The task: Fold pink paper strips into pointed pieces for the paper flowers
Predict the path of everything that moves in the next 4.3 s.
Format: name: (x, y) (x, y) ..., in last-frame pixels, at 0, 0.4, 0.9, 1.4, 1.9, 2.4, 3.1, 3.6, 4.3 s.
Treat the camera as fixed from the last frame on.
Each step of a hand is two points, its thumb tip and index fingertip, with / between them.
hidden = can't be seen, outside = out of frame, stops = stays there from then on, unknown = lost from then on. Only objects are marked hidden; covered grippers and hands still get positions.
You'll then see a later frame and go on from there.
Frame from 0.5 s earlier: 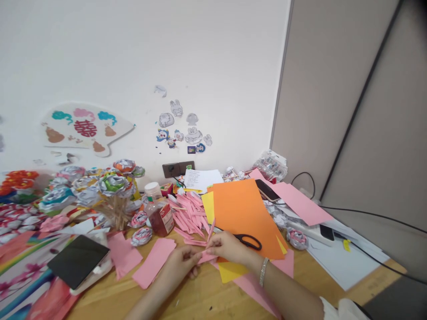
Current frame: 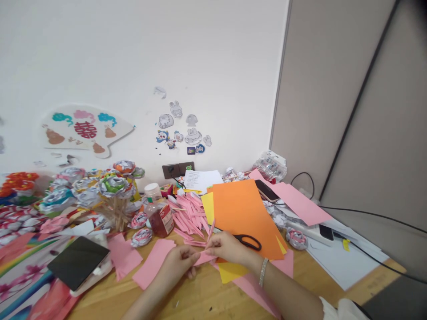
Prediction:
pink paper strip: (204, 258) (204, 258) (204, 256) (202, 251) (203, 250) (202, 248) (202, 249) (200, 245) (201, 257)
left hand: (204, 252)/(198, 262) (204, 252)/(197, 264) (202, 251)/(195, 262) (198, 246)/(194, 255) (201, 249)/(201, 248) (198, 249)/(198, 246) (199, 249)/(196, 247) (193, 240)/(194, 241) (203, 253)/(197, 262)
right hand: (205, 252)/(207, 255) (205, 254)/(208, 255) (208, 250)/(213, 253) (208, 245)/(210, 251) (206, 251)/(203, 249) (206, 249)/(203, 248) (207, 250)/(209, 248) (208, 246)/(207, 247) (204, 258)/(215, 266)

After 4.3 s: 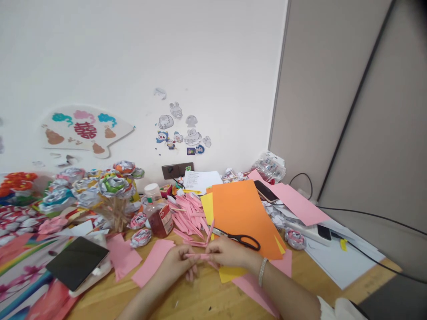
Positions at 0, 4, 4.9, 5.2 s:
pink paper strip: (200, 257) (195, 244) stops
pink paper strip: (153, 262) (153, 262) (159, 260) (161, 256)
left hand: (202, 253)/(196, 262) (172, 244)/(173, 247) (169, 240)/(167, 243) (162, 244)/(167, 237)
right hand: (204, 258)/(214, 266) (215, 240)/(219, 246) stops

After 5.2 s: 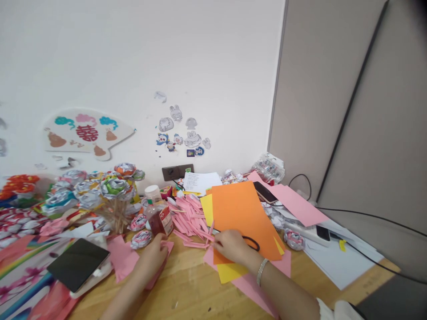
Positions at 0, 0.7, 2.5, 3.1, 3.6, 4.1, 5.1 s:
pink paper strip: (161, 257) (164, 252) (192, 247) (191, 242) stops
left hand: (162, 246)/(167, 239) (166, 237)/(170, 234) unknown
right hand: (214, 243)/(219, 248) (215, 243)/(219, 247) (199, 250)/(200, 254) (202, 245)/(201, 239) (200, 249)/(201, 242) (203, 242)/(205, 241) (203, 241)/(205, 242)

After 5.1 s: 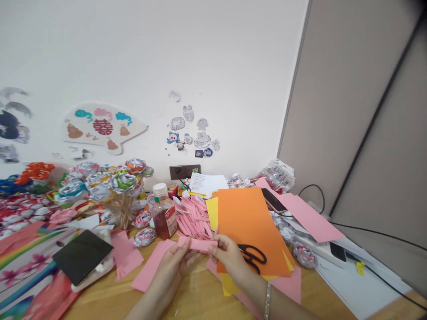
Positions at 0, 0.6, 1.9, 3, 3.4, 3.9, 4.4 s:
pink paper strip: (197, 245) (198, 245) (211, 276) (212, 274) (213, 276) (207, 265) (203, 253)
left hand: (196, 239)/(198, 238) (193, 238)/(197, 236) (203, 261)/(206, 273) (204, 251)/(202, 270) (206, 254)/(201, 271) (202, 250)/(199, 263) (197, 243)/(197, 255)

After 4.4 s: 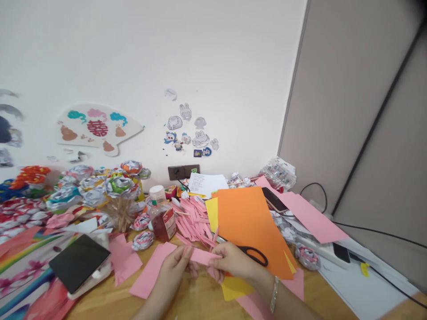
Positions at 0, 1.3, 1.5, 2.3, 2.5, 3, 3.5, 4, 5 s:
pink paper strip: (203, 258) (198, 255) (196, 259) (200, 259) (198, 260) (189, 250) (196, 253) (198, 246) (195, 253)
left hand: (195, 248)/(196, 259) (204, 252)/(203, 276) (194, 248)/(200, 274) (207, 258)/(206, 268) (203, 254)/(201, 265) (204, 255)/(203, 269) (193, 258)/(194, 256) (205, 257)/(204, 246) (205, 263)/(207, 262)
right hand: (206, 263)/(213, 272) (204, 257)/(211, 271) (203, 259)/(208, 270) (203, 273)/(198, 266) (202, 268)/(194, 260) (209, 260)/(206, 268) (216, 256)/(210, 258) (205, 261)/(201, 255) (199, 280)/(194, 278)

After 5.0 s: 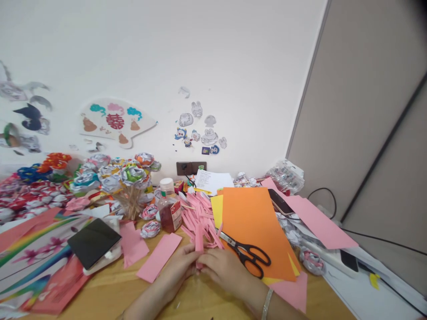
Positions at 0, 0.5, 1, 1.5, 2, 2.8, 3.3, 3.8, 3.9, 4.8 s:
pink paper strip: (199, 244) (200, 249) (202, 249) (200, 250) (199, 248) (200, 254) (207, 275) (213, 267) stops
left hand: (209, 254)/(211, 254) (208, 251)/(210, 252) (209, 255)/(211, 255) (209, 261)/(208, 258) (203, 258)/(204, 256) (199, 241)/(201, 238) (209, 258)/(213, 255) (208, 249)/(205, 256) (207, 248)/(203, 258) (199, 246)/(200, 254)
right hand: (203, 270)/(197, 268) (212, 261)/(202, 266) (210, 262)/(207, 262) (209, 262)/(208, 260) (209, 261)/(208, 253) (214, 258)/(207, 244) (215, 252)/(210, 233) (213, 251)/(210, 255) (213, 252)/(208, 253) (212, 252)/(201, 249)

